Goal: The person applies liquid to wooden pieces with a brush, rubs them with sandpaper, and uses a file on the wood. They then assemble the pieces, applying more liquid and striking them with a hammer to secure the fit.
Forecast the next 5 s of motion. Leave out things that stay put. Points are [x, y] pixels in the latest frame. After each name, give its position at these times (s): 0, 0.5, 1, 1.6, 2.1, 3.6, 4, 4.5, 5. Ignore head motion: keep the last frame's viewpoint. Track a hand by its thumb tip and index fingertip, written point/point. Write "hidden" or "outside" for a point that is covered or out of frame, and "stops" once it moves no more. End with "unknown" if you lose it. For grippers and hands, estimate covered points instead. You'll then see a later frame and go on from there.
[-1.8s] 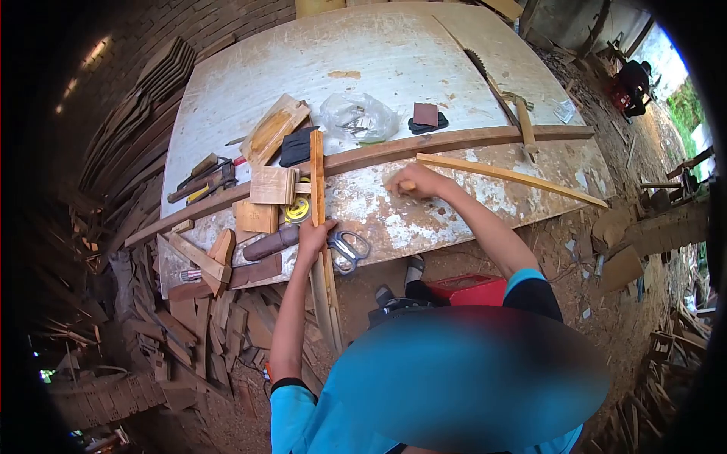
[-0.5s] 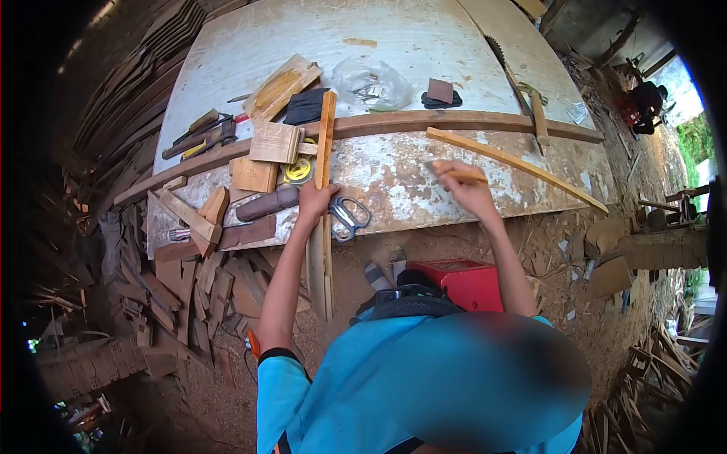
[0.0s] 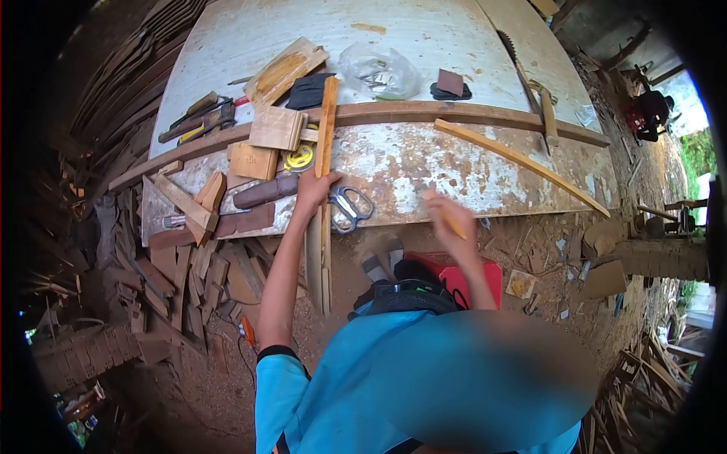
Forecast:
wooden assembly with long handle and curved side plates: [321, 195] [323, 196] [326, 189] [326, 190] [328, 165] [481, 34] [467, 51] [559, 119] [563, 137]
paintbrush with orange handle: [449, 219] [448, 232] [430, 215] [515, 184] stops
sandpaper piece, maroon with green back: [451, 82] [451, 82] [451, 82] [451, 82] [452, 78] [591, 45] [551, 21] [650, 88] [660, 139]
left hand: [338, 176]/[334, 176] [339, 174]/[333, 175] [337, 162]/[333, 164] [339, 161]/[336, 165] [339, 159]/[332, 161] [501, 61]/[489, 7] [476, 75]/[472, 19] [533, 164]/[559, 126] [538, 181]/[529, 147]
right hand: [435, 212]/[430, 207] [436, 221]/[432, 211] [422, 215]/[422, 210] [496, 207]/[501, 203] [463, 94]/[465, 93] [595, 45]/[622, 6] outside unknown

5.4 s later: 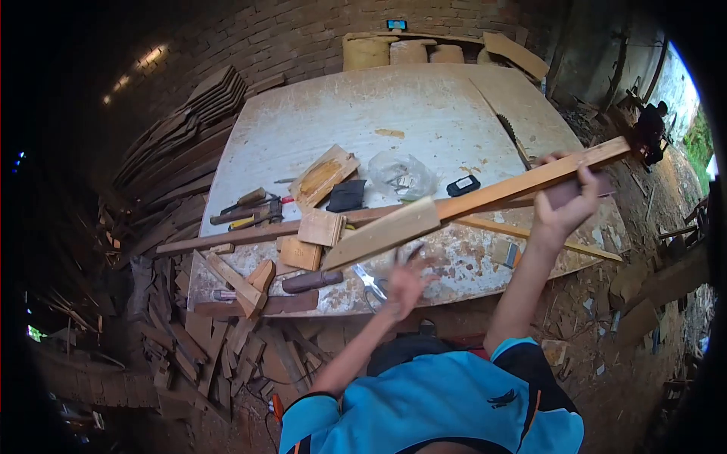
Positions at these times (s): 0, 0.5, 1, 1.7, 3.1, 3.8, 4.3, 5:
wooden assembly with long handle and curved side plates: [449, 211] [333, 241] [374, 190] [404, 197] [411, 194] [441, 166] [440, 134] [455, 126]
sandpaper piece, maroon with green back: [577, 190] [447, 264] [461, 244] [440, 251] [439, 240] [444, 234] [441, 225] [446, 234]
left hand: [401, 279]/[415, 245] [286, 240]/[293, 217] [328, 173]/[263, 145] [271, 156]/[314, 192] [326, 153]/[329, 194] [369, 136]/[374, 181] [393, 126]/[388, 164] [418, 106]/[403, 144]
right hand: [582, 165]/[575, 152] [446, 246]/[435, 250] [454, 253]/[460, 234] [441, 264]/[435, 243] [439, 259]/[428, 236] [442, 252]/[437, 230] [439, 228]/[425, 231] [443, 234]/[433, 238]

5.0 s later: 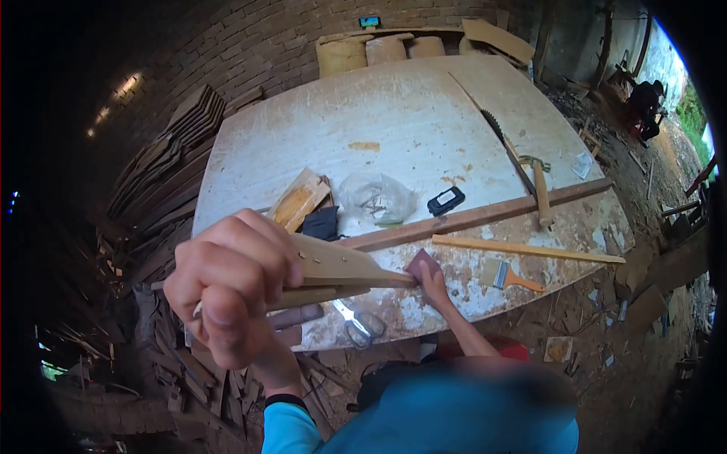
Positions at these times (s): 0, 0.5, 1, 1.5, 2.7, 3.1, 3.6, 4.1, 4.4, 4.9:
wooden assembly with long handle and curved side plates: [324, 270] [332, 286] [310, 285] [294, 300] [274, 319] [264, 296] [253, 281] [265, 269] [272, 266] [314, 265]
sandpaper piece, maroon with green back: [423, 267] [416, 265] [393, 262] [388, 289] [320, 275] [317, 269] [299, 263] [313, 248] [315, 253] hidden
left hand: [211, 322]/[252, 312] [172, 360]/[213, 362] [162, 337]/[192, 347] [162, 342]/[194, 344] [186, 272]/[222, 243] [175, 246]/[231, 218] [174, 223]/[218, 170] [178, 181]/[221, 143] [187, 172]/[235, 153] [206, 159]/[262, 147]
right hand: [422, 263]/[412, 267] [421, 257]/[414, 260] [392, 275]/[387, 256] [389, 275]/[380, 277] [318, 258]/[302, 228] [314, 248]/[300, 215] [287, 235]/[284, 195] [308, 223]/[303, 191] [303, 217]/[293, 187] [365, 217]/[352, 199]

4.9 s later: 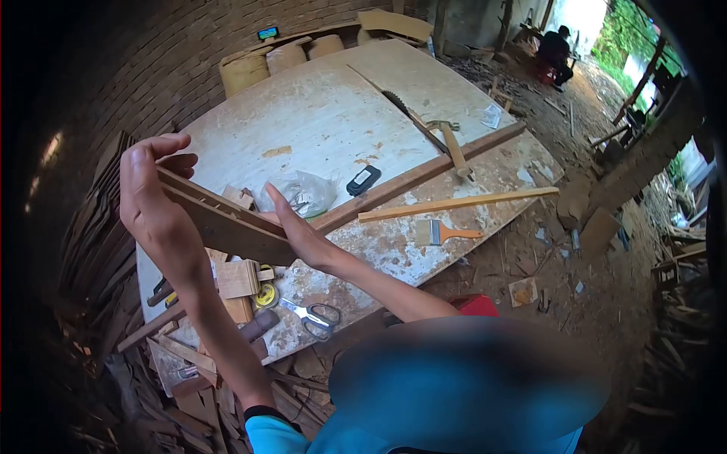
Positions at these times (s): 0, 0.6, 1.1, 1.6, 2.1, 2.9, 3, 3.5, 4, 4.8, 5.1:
wooden assembly with long handle and curved side plates: [233, 229] [230, 228] [229, 196] [232, 209] [240, 201] [230, 197] [228, 197] [270, 181] [292, 196] [251, 229] [235, 204]
sandpaper piece, maroon with green back: hidden hidden [377, 258] [378, 246] [300, 197] [293, 270] [299, 267] [266, 145] [287, 139] [300, 219] [326, 246]
left hand: [137, 153]/[177, 141] [143, 153]/[178, 146] [152, 154]/[164, 120] [165, 191]/[180, 137] [179, 193]/[189, 126] [156, 197]/[204, 129] [157, 197]/[212, 128] [219, 175]/[242, 113] [254, 170]/[260, 96] [214, 205]/[199, 171] [250, 187]/[199, 165]
right hand: [280, 198]/[268, 191] [341, 240]/[340, 240] [380, 265]/[380, 244] [380, 257]/[373, 239] [313, 231]/[296, 170] [299, 244]/[312, 226] [301, 223]/[316, 216] [256, 122]/[264, 75] [292, 181]/[289, 65] [312, 229]/[299, 196] [329, 210]/[299, 189]

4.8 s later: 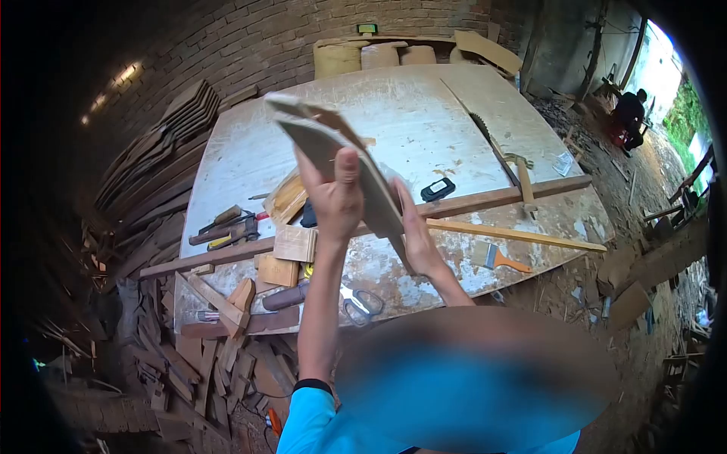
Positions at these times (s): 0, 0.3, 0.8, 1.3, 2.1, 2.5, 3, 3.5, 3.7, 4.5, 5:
wooden assembly with long handle and curved side plates: [369, 187] [367, 160] [307, 240] [354, 268] [349, 257] [338, 260] [326, 257] [308, 247] [306, 239] [320, 239] [320, 224]
sandpaper piece, maroon with green back: [396, 199] [402, 234] [406, 268] [392, 263] [394, 260] [398, 261] [398, 256] [396, 258] [400, 258] [382, 259] [398, 262]
left hand: [348, 153]/[331, 122] [392, 149]/[338, 116] [249, 240]/[238, 216] [300, 335]/[302, 268] [316, 306]/[303, 245] [292, 276]/[270, 233] [271, 253]/[271, 236] [282, 236]/[263, 231] [288, 226]/[260, 222] [293, 215]/[264, 219] [313, 206]/[284, 204]
right hand: [409, 209]/[399, 180] [431, 197]/[403, 172] [409, 279]/[406, 253] [417, 278]/[401, 251] [408, 271]/[395, 247] [403, 279]/[396, 251] [410, 271]/[403, 241] [409, 268]/[401, 249] [409, 269]/[400, 248] [402, 271]/[393, 249] [410, 272]/[399, 250]

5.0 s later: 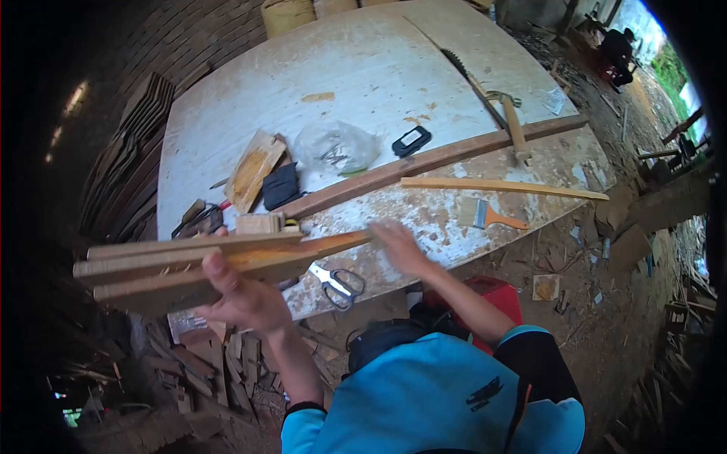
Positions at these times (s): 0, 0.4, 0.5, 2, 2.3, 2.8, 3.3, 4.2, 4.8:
wooden assembly with long handle and curved side plates: [233, 261] [191, 251] [194, 251] [294, 361] [289, 319] [291, 223] [244, 188] [242, 196] [217, 203]
paintbrush with orange handle: [491, 216] [491, 216] [491, 216] [491, 216] [491, 216] [472, 209] [367, 265] [359, 258] [363, 260]
sandpaper piece, maroon with green back: [375, 233] [376, 240] [388, 236] [414, 213] stops
left hand: [207, 253]/[192, 241] [214, 235]/[169, 246] [219, 234]/[169, 235] [293, 404]/[243, 385] [253, 391]/[199, 350] [218, 228]/[243, 113] [204, 163]/[226, 145] [191, 224]/[254, 140] [186, 217]/[273, 178]
right hand: [388, 246]/[372, 223] [374, 259]/[357, 224] [387, 257]/[377, 223] [337, 255]/[329, 249] [431, 218]/[431, 199] [484, 235]/[488, 227] [377, 277]/[366, 275] [379, 288]/[376, 288] [381, 276]/[382, 279]

